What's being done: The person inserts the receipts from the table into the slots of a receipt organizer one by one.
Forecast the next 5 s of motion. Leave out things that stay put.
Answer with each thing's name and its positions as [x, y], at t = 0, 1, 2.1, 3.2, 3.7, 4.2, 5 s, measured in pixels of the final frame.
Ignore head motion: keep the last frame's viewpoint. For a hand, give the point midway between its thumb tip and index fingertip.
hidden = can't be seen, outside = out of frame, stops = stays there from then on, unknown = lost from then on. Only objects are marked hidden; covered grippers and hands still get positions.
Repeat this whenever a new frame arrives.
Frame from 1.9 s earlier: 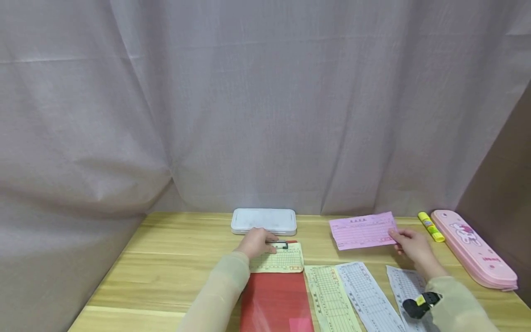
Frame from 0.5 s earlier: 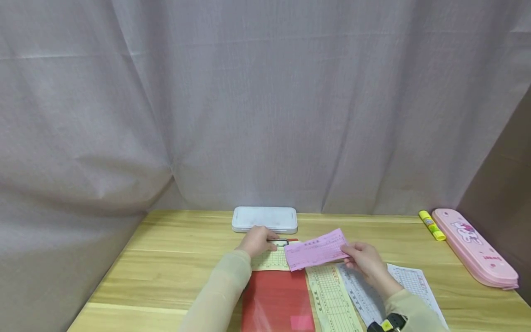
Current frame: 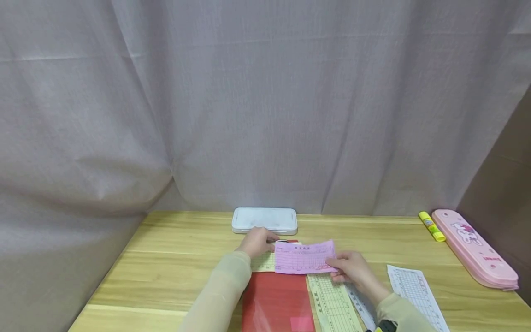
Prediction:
pink receipt: [305, 257] [296, 272] [279, 265] [278, 264] [278, 260] stops
right hand: [336, 259] [325, 270] [306, 267] [302, 267] [302, 264] [302, 264] [307, 269]

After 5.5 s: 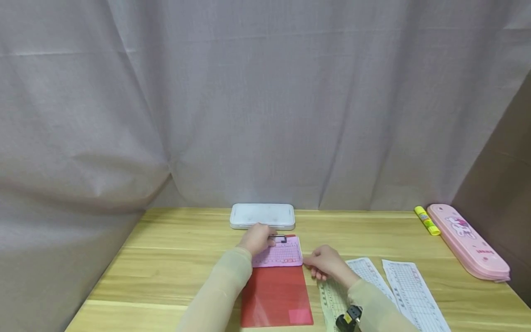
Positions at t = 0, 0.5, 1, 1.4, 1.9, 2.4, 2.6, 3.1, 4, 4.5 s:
yellow receipt: [333, 301] [333, 301] [333, 301] [339, 298] [337, 298] [338, 298] [333, 295] [321, 282] [299, 265] [285, 262]
right hand: [314, 263] [330, 260] [338, 264] [338, 263] [338, 264] [341, 262] [343, 260] [344, 258] [330, 258] [319, 258]

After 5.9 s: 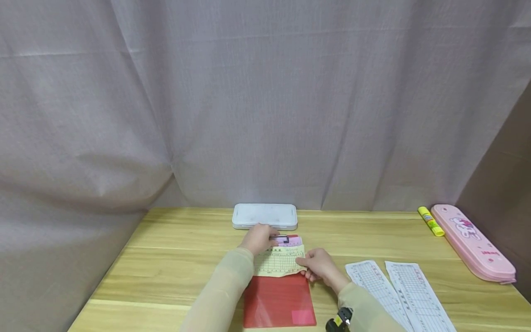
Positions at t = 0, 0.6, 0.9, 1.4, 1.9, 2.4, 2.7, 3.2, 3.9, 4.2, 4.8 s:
white receipt: [377, 290] [377, 290] [377, 290] [377, 290] [377, 290] [377, 290] [377, 290] [377, 290] [377, 290] [377, 290] [394, 306]
right hand: [307, 262] [306, 261] [305, 261] [306, 257] [307, 257] [308, 260] [309, 261] [324, 259] [356, 264] [370, 267] [369, 266]

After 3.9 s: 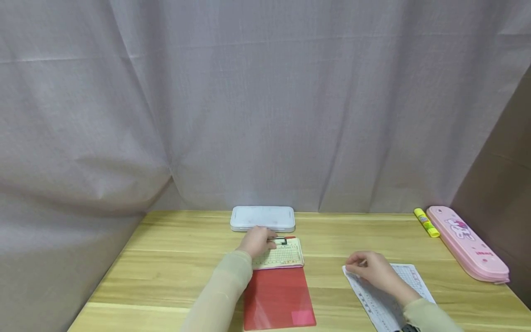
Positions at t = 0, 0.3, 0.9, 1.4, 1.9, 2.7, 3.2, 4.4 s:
white receipt: [374, 301] [374, 301] [378, 299] [372, 298] [369, 298] [350, 286] [335, 269] [305, 264]
right hand: [353, 265] [367, 267] [365, 267] [364, 269] [366, 269] [368, 261] [363, 258] [334, 257]

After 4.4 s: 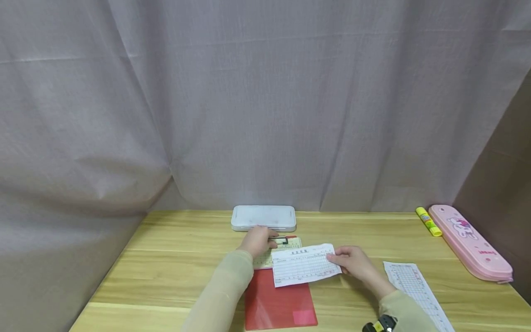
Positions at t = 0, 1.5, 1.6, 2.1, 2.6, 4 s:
white receipt: [305, 265] [277, 262] [278, 262] [279, 263] [279, 256] [279, 254]
right hand: [336, 257] [308, 256] stops

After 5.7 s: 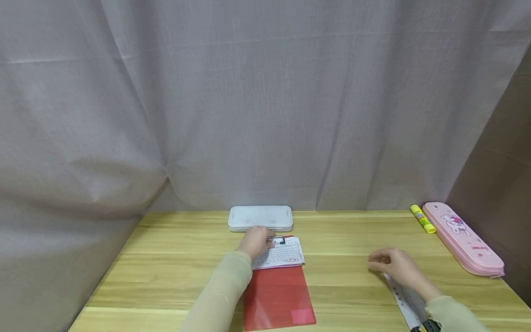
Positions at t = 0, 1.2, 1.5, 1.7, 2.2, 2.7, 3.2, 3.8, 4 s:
white receipt: [407, 302] [415, 299] [412, 301] [403, 297] [383, 287] [367, 275] [348, 266] [322, 265] [314, 266]
right hand: [375, 260] [410, 266] [412, 266] [412, 264] [405, 261] [395, 259] [378, 255] [353, 255] [345, 257]

